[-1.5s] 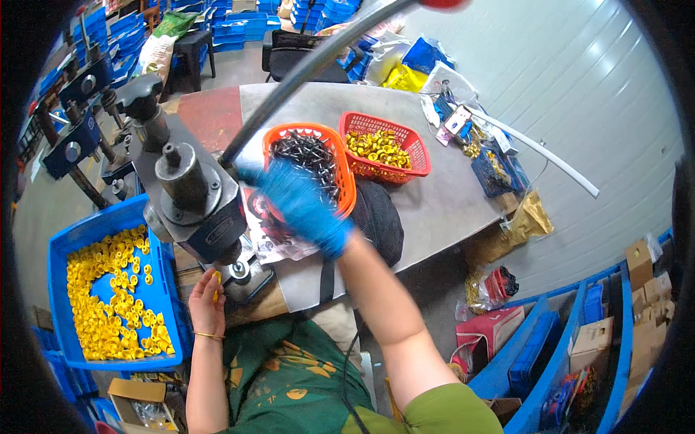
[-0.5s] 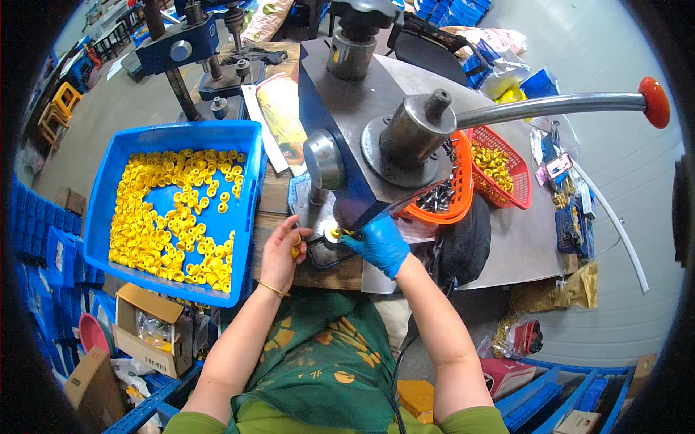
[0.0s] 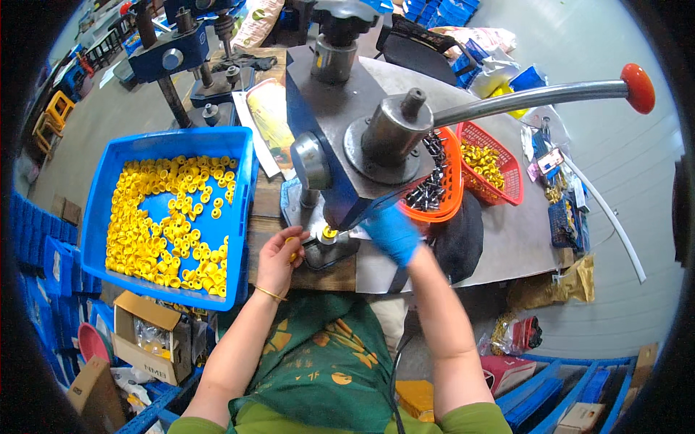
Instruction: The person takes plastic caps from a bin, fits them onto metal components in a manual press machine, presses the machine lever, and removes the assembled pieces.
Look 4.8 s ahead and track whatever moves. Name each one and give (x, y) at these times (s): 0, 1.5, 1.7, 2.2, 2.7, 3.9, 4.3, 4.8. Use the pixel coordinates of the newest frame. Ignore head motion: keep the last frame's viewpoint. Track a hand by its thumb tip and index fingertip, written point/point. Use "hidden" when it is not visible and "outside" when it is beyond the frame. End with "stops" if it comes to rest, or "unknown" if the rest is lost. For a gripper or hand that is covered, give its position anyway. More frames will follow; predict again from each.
metal pin with yellow caps: (329, 232) (453, 152) hidden hidden hidden hidden hidden hidden
metal pin with yellow caps: hidden hidden hidden hidden (324, 234) (331, 228) (339, 221) (334, 237)
yellow plastic cap: hidden hidden hidden hidden hidden (308, 231) (297, 229) (324, 237)
left hand: (296, 239)/(299, 225) (329, 235)/(327, 230) (319, 237)/(316, 230) (294, 237)/(290, 230) (290, 237)/(291, 228) (302, 228)/(303, 221) (302, 235)/(296, 225) (312, 242)/(303, 230)
right hand: (360, 218)/(362, 201) (443, 157)/(448, 151) (461, 160)/(468, 148) (411, 163)/(412, 160) (328, 237)/(330, 227) (417, 177)/(413, 138) (330, 232)/(331, 213) (337, 245)/(340, 228)

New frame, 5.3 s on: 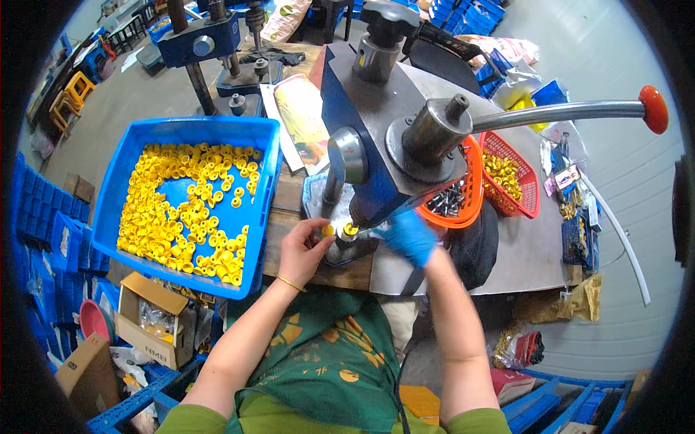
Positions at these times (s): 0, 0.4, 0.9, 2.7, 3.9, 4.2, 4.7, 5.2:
metal press lever with red knob: (570, 111) (527, 191) (555, 101) (584, 126) (562, 142) (471, 241) (568, 111) (568, 111)
handful of yellow plastic caps: hidden hidden hidden hidden (243, 203) (291, 228) (317, 241) (341, 234)
metal pin with yellow caps: hidden hidden hidden hidden (346, 236) (346, 236) (346, 236) (384, 227)
yellow plastic cap: (328, 230) (325, 229) (327, 228) (342, 232) hidden hidden hidden hidden
left hand: (330, 239)/(324, 223) (335, 235)/(331, 221) (331, 233)/(327, 223) (242, 163)/(230, 161) (244, 184)/(251, 177) (294, 208)/(302, 199) (318, 224)/(324, 220) (349, 238)/(347, 223)
right hand: (381, 215)/(382, 198) (599, 253)/(586, 190) (548, 192)/(523, 155) (418, 230)/(418, 225) (670, 146)/(651, 101) (462, 297)/(466, 252) (372, 239)/(379, 235) (376, 237)/(383, 218)

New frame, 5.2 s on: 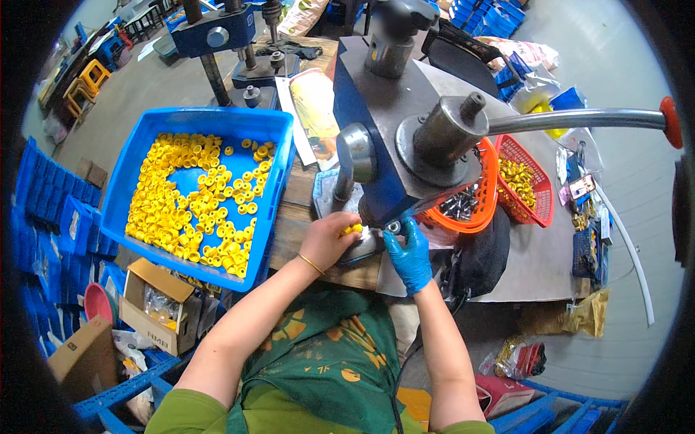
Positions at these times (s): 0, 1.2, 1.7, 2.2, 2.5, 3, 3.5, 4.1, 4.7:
metal press lever with red knob: (586, 118) (586, 118) (486, 251) (588, 117) (588, 117) (588, 117) (588, 117) (588, 117) (543, 217)
handful of yellow plastic caps: (350, 230) (327, 237) (323, 223) (328, 223) (335, 218) (346, 223) (327, 213) (324, 230) (327, 227)
metal pin with yellow caps: (393, 227) (359, 227) (359, 227) (359, 227) (392, 226) hidden hidden hidden hidden
metal pin with yellow caps: hidden hidden hidden hidden hidden hidden (462, 207) (356, 225) (357, 224)
left hand: (357, 235)/(356, 220) (333, 213)/(337, 209) (321, 204)/(333, 207) (329, 209)/(335, 208) (345, 218)/(344, 212) (364, 233)/(358, 222) (335, 212)/(336, 207) (331, 219)/(332, 213) (329, 216)/(333, 210)
right hand: (385, 236)/(393, 218) (409, 217)/(413, 199) (482, 307)/(487, 254) (391, 233)/(394, 221) (386, 219)/(395, 204) (481, 196)/(480, 194) (450, 203)/(453, 194) (358, 230)/(358, 221) (611, 269)/(596, 231)

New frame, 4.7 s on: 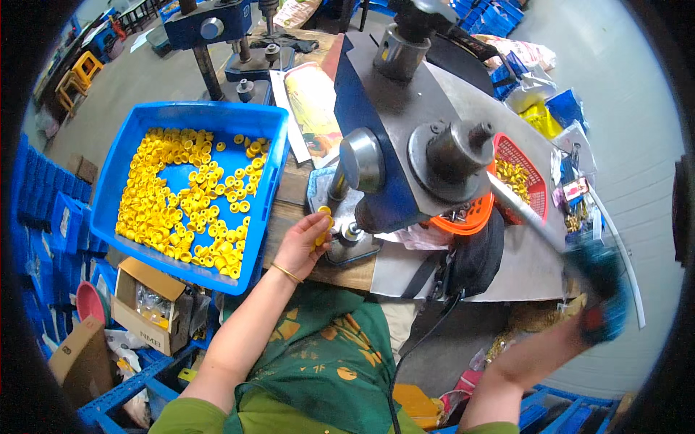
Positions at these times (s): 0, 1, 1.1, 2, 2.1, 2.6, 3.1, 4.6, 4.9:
metal press lever with red knob: (543, 230) (598, 144) (598, 144) (598, 144) (598, 144) (482, 255) (593, 136) stops
handful of yellow plastic caps: (321, 231) (338, 234) (335, 234) (314, 233) (312, 234) (316, 228) stops
metal pin with yellow caps: (352, 229) (387, 231) (376, 236) (353, 232) (353, 232) (353, 232) (360, 228) hidden hidden
left hand: (324, 221)/(327, 214) (349, 240)/(347, 225) (348, 240)/(347, 226) (315, 224)/(319, 214) (316, 227)/(321, 217) (315, 214)/(323, 214) (321, 217)/(325, 214) (340, 232)/(333, 223) (338, 233)/(332, 224)
right hand: (605, 282)/(592, 244) (382, 226)/(386, 209) (376, 233)/(382, 216) (403, 223)/(406, 207) (571, 200)/(570, 154) (476, 304)/(485, 252) (356, 235)/(358, 220) (468, 200)/(469, 196) (466, 197)/(468, 194)

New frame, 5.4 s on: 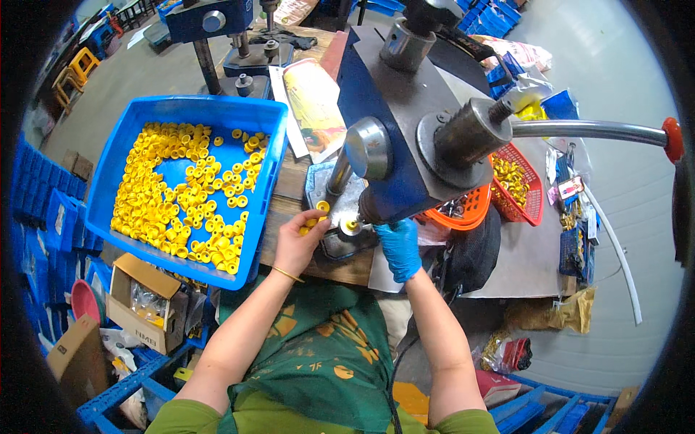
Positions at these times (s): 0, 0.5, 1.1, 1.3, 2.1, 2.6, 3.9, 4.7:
metal press lever with red knob: (597, 129) (597, 129) (502, 245) (588, 156) (597, 123) stops
metal pin with yellow caps: (367, 225) (350, 226) (350, 226) (350, 226) (369, 225) (352, 219) (359, 219) hidden
left hand: (327, 223)/(325, 214) (330, 233)/(327, 224) (333, 222)/(336, 215) (338, 225)/(339, 217) (336, 215)/(328, 201) (326, 211)/(322, 199) (333, 209)/(335, 210) (340, 213)/(339, 217)
right hand: (373, 219)/(375, 214) (484, 171)/(485, 145) (508, 302)/(518, 243) (662, 257)/(663, 194) (369, 231)/(374, 216) (350, 229)/(355, 210) (363, 225)/(364, 208) (450, 174)/(443, 173)

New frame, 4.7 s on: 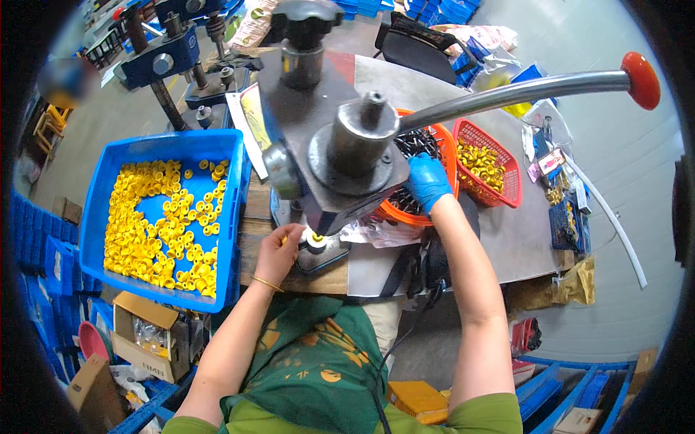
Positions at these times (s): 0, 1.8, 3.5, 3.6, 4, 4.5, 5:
metal press lever with red knob: (529, 91) (534, 117) (498, 225) (473, 236) (536, 113) (519, 88) (519, 88)
handful of yellow plastic caps: (285, 239) (289, 260) (290, 249) (290, 250) (290, 242) (297, 235) (297, 243)
right hand: (413, 174)/(407, 174) (592, 195)/(584, 159) (530, 249)/(538, 206) (494, 282)/(500, 228) (572, 191)/(553, 150) (381, 191)/(389, 173) (401, 172)/(401, 163)

